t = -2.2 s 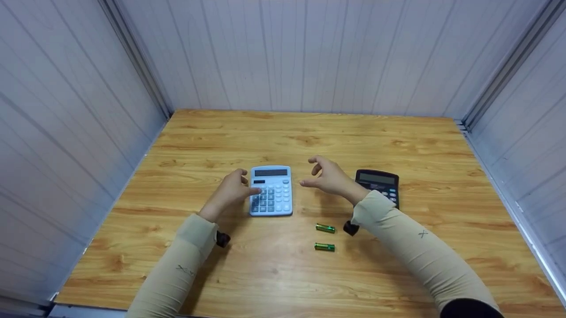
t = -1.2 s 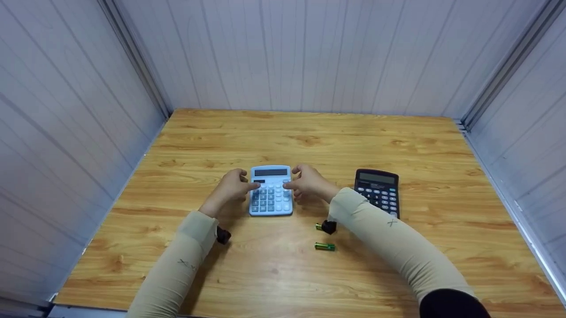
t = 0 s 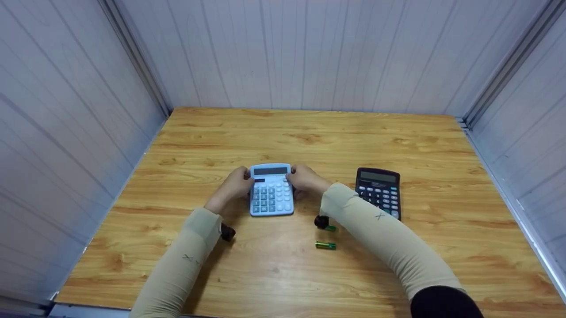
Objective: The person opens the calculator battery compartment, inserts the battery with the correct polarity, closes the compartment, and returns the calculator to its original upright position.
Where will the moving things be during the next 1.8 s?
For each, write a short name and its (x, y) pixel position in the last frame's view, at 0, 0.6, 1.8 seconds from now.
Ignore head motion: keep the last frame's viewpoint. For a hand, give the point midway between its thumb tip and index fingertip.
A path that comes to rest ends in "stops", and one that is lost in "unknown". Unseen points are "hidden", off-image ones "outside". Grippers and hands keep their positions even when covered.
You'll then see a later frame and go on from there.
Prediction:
light blue calculator: (272, 189) (271, 189) (284, 173)
left hand: (250, 177) (250, 173) (265, 154)
right hand: (283, 175) (282, 171) (297, 157)

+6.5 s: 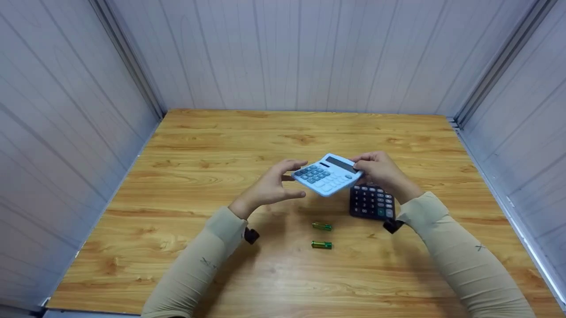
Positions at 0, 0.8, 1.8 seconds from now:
light blue calculator: (328, 175) (328, 176) (316, 164)
left hand: (305, 176) (309, 178) (299, 164)
right hand: (348, 163) (344, 163) (345, 147)

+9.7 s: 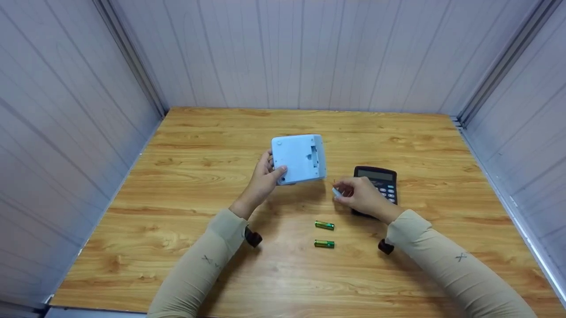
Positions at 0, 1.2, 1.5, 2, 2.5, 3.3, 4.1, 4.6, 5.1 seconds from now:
green and gold battery: (325, 225) (325, 225) (325, 225) (325, 225) (325, 225) (321, 224) (323, 218) (323, 206) (324, 195)
right hand: (331, 192) (325, 199) (324, 199) (320, 207) (317, 219) (317, 225) (318, 219) (319, 209) (321, 198)

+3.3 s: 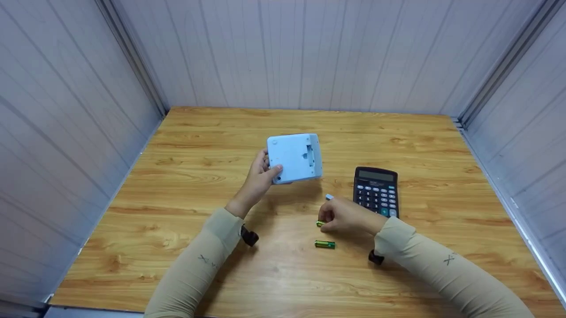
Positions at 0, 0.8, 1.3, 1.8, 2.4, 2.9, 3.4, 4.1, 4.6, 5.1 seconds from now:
light blue calculator: (294, 158) (296, 159) (297, 159) (298, 159) (298, 159) (300, 159) (302, 159) (305, 161) (309, 163) (310, 163)
green and gold battery: (322, 224) (323, 218) (323, 206) (325, 195) (329, 186) (330, 180) (332, 172) (331, 165) stops
left hand: (276, 154) (278, 154) (278, 155) (279, 155) (280, 155) (281, 155) (283, 155) (287, 157) (290, 159) (292, 159)
right hand: (318, 226) (319, 220) (320, 209) (322, 199) (324, 190) (326, 184) (327, 174) (326, 166) (327, 162) (328, 160)

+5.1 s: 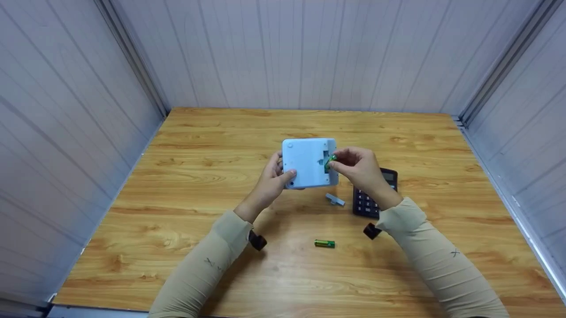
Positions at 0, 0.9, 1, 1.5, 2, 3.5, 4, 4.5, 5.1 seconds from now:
green and gold battery: (331, 163) (329, 163) (329, 163) (329, 164) (329, 165) (328, 166) (327, 165) (318, 161) (316, 160)
right hand: (327, 159) (328, 156) (328, 156) (329, 152) (331, 150) (328, 155) (331, 155) (333, 164) (331, 179)

